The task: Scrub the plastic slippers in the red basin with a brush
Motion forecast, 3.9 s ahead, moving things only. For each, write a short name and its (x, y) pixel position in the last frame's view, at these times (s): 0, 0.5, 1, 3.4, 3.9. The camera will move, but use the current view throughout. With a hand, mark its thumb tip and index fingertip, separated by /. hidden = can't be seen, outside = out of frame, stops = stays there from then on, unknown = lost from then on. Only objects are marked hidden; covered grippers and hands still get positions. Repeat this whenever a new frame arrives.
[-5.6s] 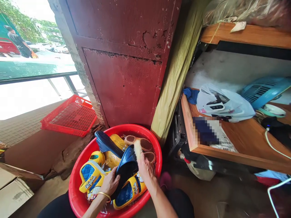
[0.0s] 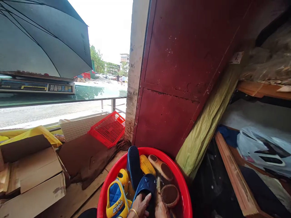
cream scrubbing brush: (158, 188) (157, 188) (156, 189) (153, 206) (154, 187)
dark blue plastic slipper: (145, 194) (146, 191) (144, 193) (142, 203) (142, 201)
left hand: (151, 194)/(147, 199) (151, 189)/(147, 195) (147, 188)/(145, 188) (148, 196)/(150, 195) (148, 198)/(148, 196)

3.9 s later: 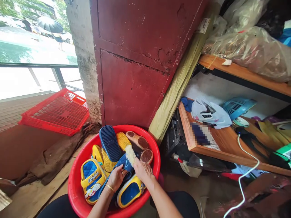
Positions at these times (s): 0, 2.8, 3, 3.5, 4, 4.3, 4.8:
cream scrubbing brush: (131, 156) (129, 164) (144, 158) (127, 167) (127, 166) (135, 161) (141, 159)
dark blue plastic slipper: (121, 168) (117, 178) (118, 177) (116, 177) (116, 179) (115, 178) (117, 179)
left hand: (126, 165)/(126, 164) (130, 170)/(123, 180) (130, 170)/(123, 180) (131, 172)/(125, 179) (131, 169)/(125, 178) (131, 169)/(126, 177) (139, 174)/(133, 180)
right hand: (136, 166)/(135, 162) (141, 170)/(139, 168) (146, 168)/(144, 165) (139, 176)/(138, 173) (137, 173)/(136, 169) (142, 173)/(140, 170) unknown

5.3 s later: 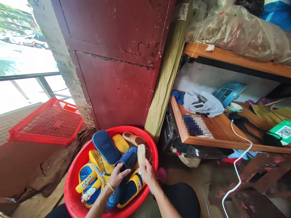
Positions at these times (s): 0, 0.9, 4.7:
cream scrubbing brush: (141, 156) (133, 158) (138, 159)
dark blue plastic slipper: (123, 173) hidden (122, 163)
right hand: (142, 165)/(142, 160) (135, 173)/(134, 168) (140, 169)/(142, 160)

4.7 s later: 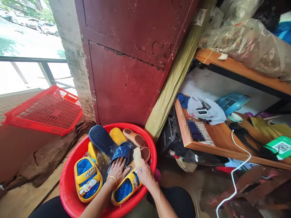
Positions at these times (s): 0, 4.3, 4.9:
cream scrubbing brush: (137, 157) (125, 170) (132, 162)
dark blue plastic slipper: (120, 160) (114, 172) (116, 157)
left hand: (129, 168)/(126, 160) (112, 164)/(112, 168) (114, 156)/(111, 154)
right hand: (139, 168)/(141, 159) (132, 184)/(129, 173) (139, 175)/(136, 165)

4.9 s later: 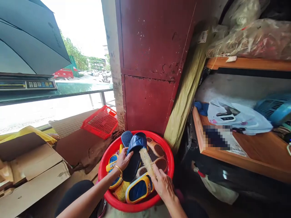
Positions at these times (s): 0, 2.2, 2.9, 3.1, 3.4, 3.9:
cream scrubbing brush: (147, 161) (157, 147) (152, 147) (160, 146) (155, 146) (151, 160)
dark blue plastic slipper: (135, 154) (135, 155) (134, 158) (134, 156) (135, 154) (127, 156)
left hand: (133, 152)/(131, 152) (134, 149)/(135, 151) (128, 153)/(129, 153) (127, 154)/(128, 151) (126, 154)/(128, 151) (126, 150)/(125, 149)
right hand: (153, 175)/(151, 165) (159, 155)/(162, 150) (158, 159)/(157, 152) (162, 156)/(163, 148) (156, 157)/(157, 150) (156, 168)/(156, 162)

